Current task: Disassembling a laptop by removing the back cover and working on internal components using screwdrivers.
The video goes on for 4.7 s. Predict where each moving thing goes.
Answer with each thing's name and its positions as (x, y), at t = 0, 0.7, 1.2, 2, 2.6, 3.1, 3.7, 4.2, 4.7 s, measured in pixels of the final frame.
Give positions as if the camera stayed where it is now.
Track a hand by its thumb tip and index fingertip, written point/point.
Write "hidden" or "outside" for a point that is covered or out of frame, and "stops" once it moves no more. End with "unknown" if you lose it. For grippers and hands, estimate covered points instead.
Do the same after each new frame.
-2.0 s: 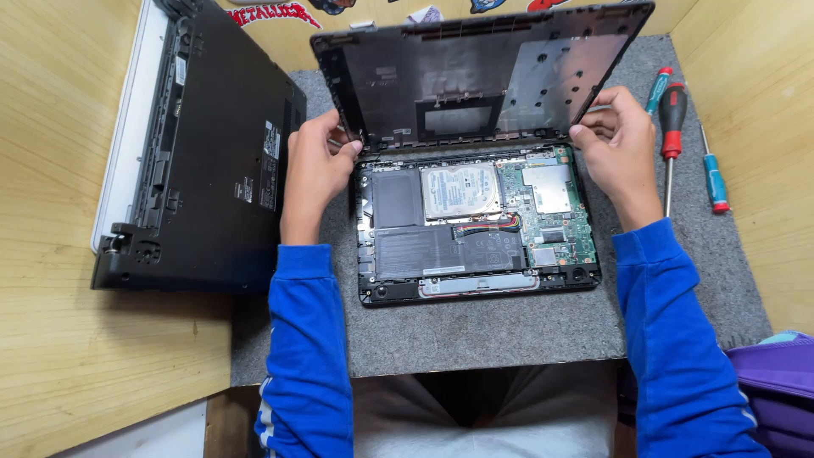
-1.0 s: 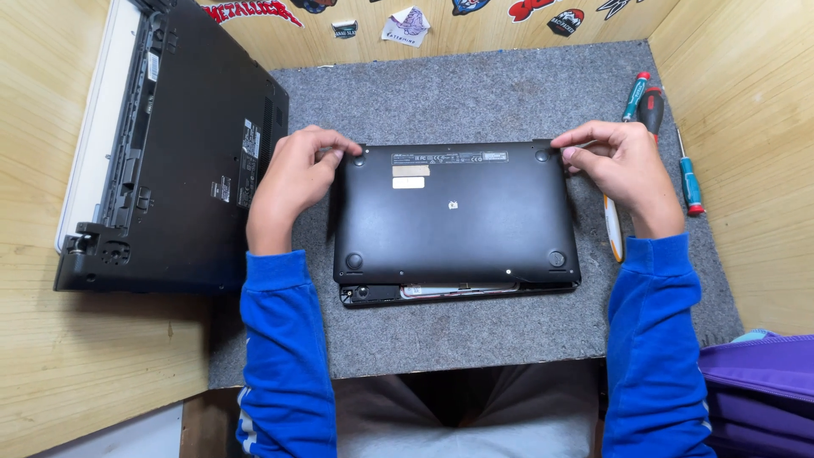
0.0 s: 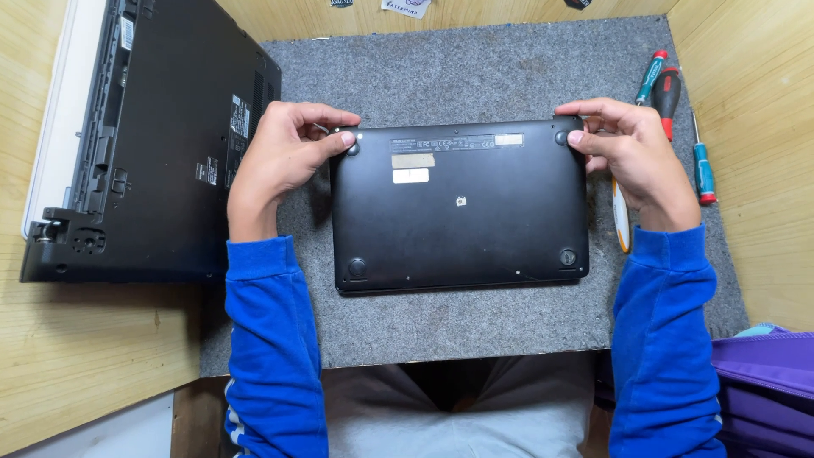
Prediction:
black laptop back cover: (459, 205) (458, 210) (460, 209) (461, 210) (459, 213) (457, 209) (464, 181) stops
small black laptop body: (459, 212) (459, 212) (459, 212) (459, 212) (459, 216) (457, 212) (464, 179) stops
left hand: (355, 141)/(360, 123) (355, 150)/(359, 126) (352, 148)/(356, 108) (358, 145)/(372, 113) (352, 142)/(334, 129) (334, 122)/(333, 151) (296, 56)/(290, 112) (344, 104)/(355, 110) (346, 91)/(351, 111)
right hand: (567, 141)/(557, 111) (563, 145)/(553, 121) (560, 143)/(552, 119) (563, 145)/(551, 123) (554, 139)/(556, 130) (555, 134)/(559, 121) (635, 115)/(619, 89) (635, 118)/(623, 91) (619, 109)/(605, 83)

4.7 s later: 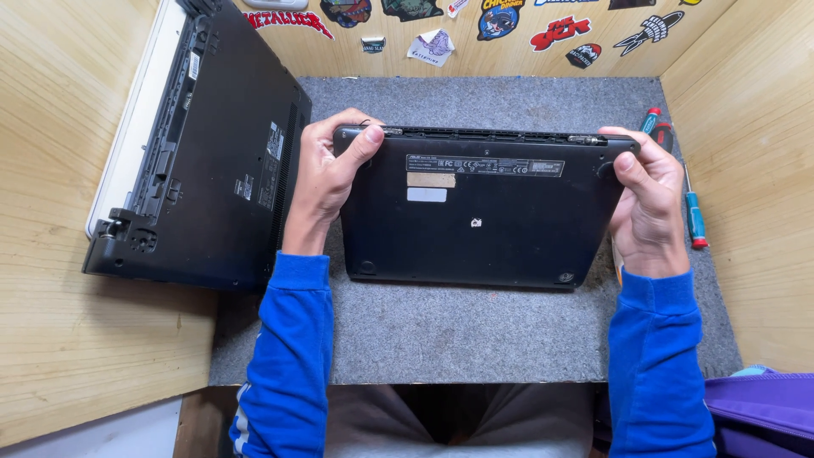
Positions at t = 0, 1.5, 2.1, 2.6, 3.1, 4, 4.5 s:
black laptop back cover: (474, 209) (484, 184) (484, 186) (485, 187) (476, 173) (465, 157) (470, 142)
small black laptop body: (474, 207) (483, 184) (484, 186) (485, 189) (476, 179) (464, 165) (469, 150)
left hand: (383, 126)/(383, 144) (381, 117)/(409, 141) (371, 111)/(406, 139) (408, 125)/(406, 143) (382, 134)/(369, 138) (361, 138)/(374, 128) (328, 96)/(369, 101)
right hand: (619, 157)/(607, 134) (575, 172)/(564, 152) (606, 140)/(577, 160) (599, 134)/(580, 164) (602, 155)/(593, 135) (556, 174)/(571, 162) (556, 163)/(576, 157)

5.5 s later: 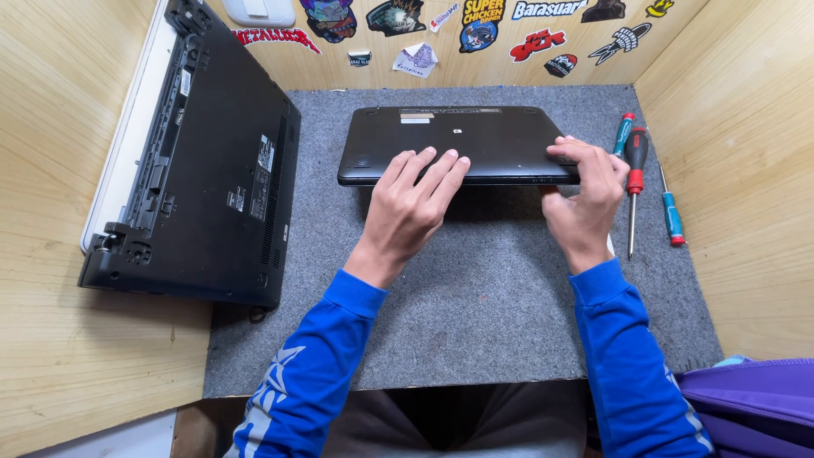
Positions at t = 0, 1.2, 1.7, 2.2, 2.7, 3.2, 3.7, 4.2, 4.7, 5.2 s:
black laptop back cover: (458, 141) (451, 148) (485, 137) (488, 140) (486, 143) (468, 139) stops
small black laptop body: (458, 146) (451, 153) (485, 142) (488, 144) (486, 146) (468, 143) stops
left hand: (442, 176)/(466, 162) (443, 184)/(465, 173) (416, 174)/(423, 155) (424, 183)/(434, 165) (427, 185)/(429, 169) (397, 194)/(407, 149) (407, 205)/(407, 148) (412, 215)/(409, 153) (400, 192)/(399, 165) (392, 209)/(372, 224)
right hand: (546, 167)/(550, 154) (509, 186)/(498, 178) (536, 177)/(520, 164) (512, 180)/(495, 166) (510, 187)/(495, 166) (501, 203)/(542, 141) (493, 213)/(532, 145) (512, 185)/(542, 141) (600, 160)/(607, 156) (608, 152)/(616, 157)

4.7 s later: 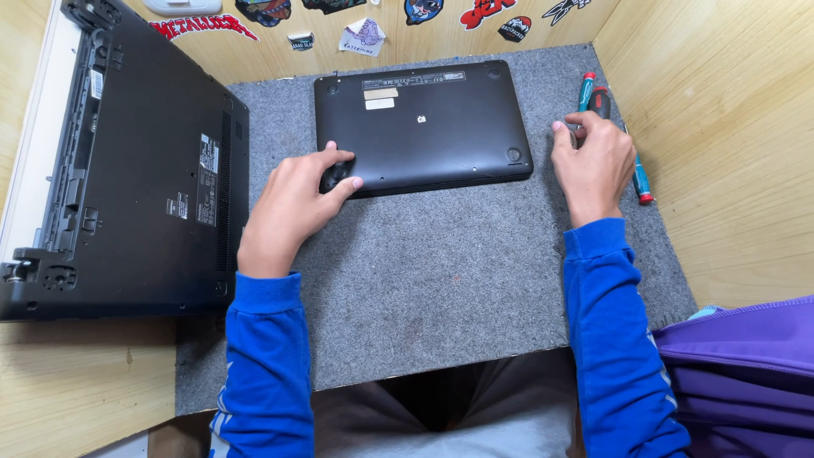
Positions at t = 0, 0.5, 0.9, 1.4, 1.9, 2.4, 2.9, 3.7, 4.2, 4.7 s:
black laptop back cover: (421, 126) (422, 125) (422, 125) (422, 125) (422, 125) (425, 128) (403, 162) (422, 167) (436, 172) (437, 169)
small black laptop body: (421, 130) (422, 129) (422, 129) (422, 129) (422, 129) (425, 131) (403, 166) (422, 171) (437, 175) (437, 171)
teal precision screwdriver with red cap: (585, 94) (585, 94) (558, 88) (558, 77) (543, 65) (507, 76) (479, 126) (527, 73) (564, 85) (466, 148)
left hand: (353, 181)/(351, 153) (347, 200)/(327, 218) (285, 148)/(279, 174) (272, 172)/(259, 130) (269, 175)/(270, 155) (301, 137)/(304, 141) (272, 159)/(282, 170) (282, 154)/(285, 164) (323, 157)/(330, 163) (353, 152)/(366, 172)
right hand: (560, 126)/(567, 122) (568, 118)/(577, 122) (573, 119)/(586, 93) (578, 90)/(582, 80) (559, 93)/(556, 68) (539, 93)/(524, 108) (509, 123)/(506, 138) (505, 111)/(511, 113) (527, 109)/(556, 86) (433, 155)/(451, 148)

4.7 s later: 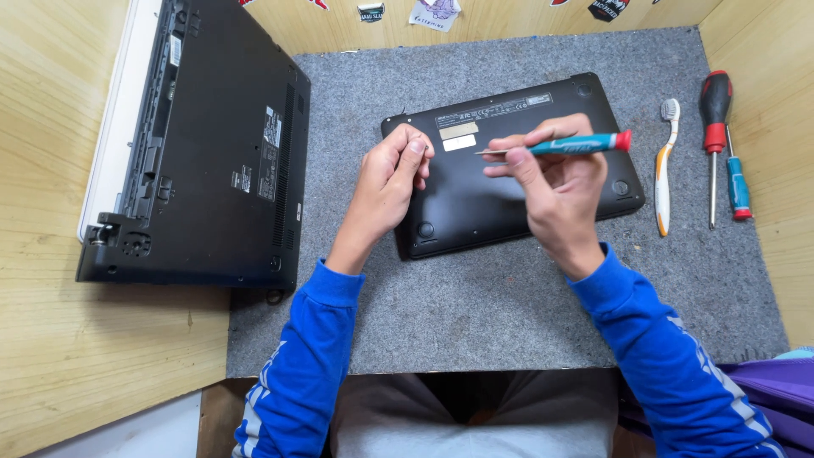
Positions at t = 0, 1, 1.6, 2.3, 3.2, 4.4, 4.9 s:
black laptop back cover: (511, 163) (511, 163) (511, 163) (511, 165) (503, 142) (516, 136) (516, 136)
small black laptop body: (511, 165) (511, 165) (511, 165) (511, 167) (503, 144) (516, 138) (516, 138)
teal precision screwdriver with red cap: (560, 146) (522, 178) (519, 181) (526, 167) (533, 123) (471, 167) (455, 176)
tiny screw: hidden (453, 169) (454, 169) (456, 168) (466, 136) hidden hidden
left hand: (420, 137)/(430, 160) (445, 154)/(451, 177) (446, 155)/(449, 176) (420, 189)/(420, 158) (409, 191)/(395, 139) (432, 200)/(407, 141) (422, 157)/(428, 133)
right hand: (510, 148)/(532, 143) (480, 174)/(491, 171) (474, 176)/(486, 174) (481, 164)/(491, 164) (493, 119)/(501, 119) (438, 184)/(449, 177) (424, 193)/(434, 192)

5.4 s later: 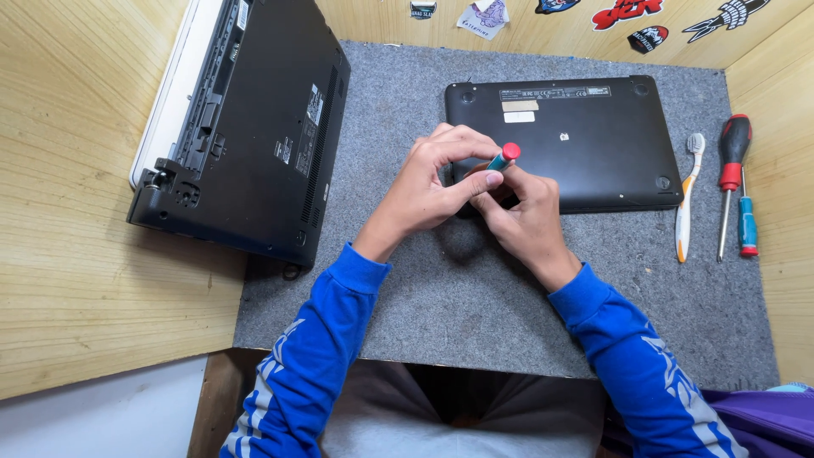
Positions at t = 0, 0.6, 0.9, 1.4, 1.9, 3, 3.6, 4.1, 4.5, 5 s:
teal precision screwdriver with red cap: (497, 163) (501, 158) (493, 152) (488, 149) (492, 150) (495, 153) (488, 151) (491, 151) stops
left hand: (502, 177)/(508, 160) (506, 175)/(503, 145) (490, 155)/(502, 144) (481, 145)/(496, 133) (489, 152)/(490, 143) (486, 150)/(508, 136) (493, 161)/(502, 142) (493, 169)/(497, 148) stops
right hand: (470, 184)/(474, 180) (470, 179)/(487, 188) (477, 175)/(473, 168) (480, 171)/(473, 163) (474, 179)/(475, 162) (471, 177)/(480, 167) (467, 180)/(482, 172) (480, 175)/(469, 165) (477, 182)/(483, 175) (474, 183)/(484, 176)

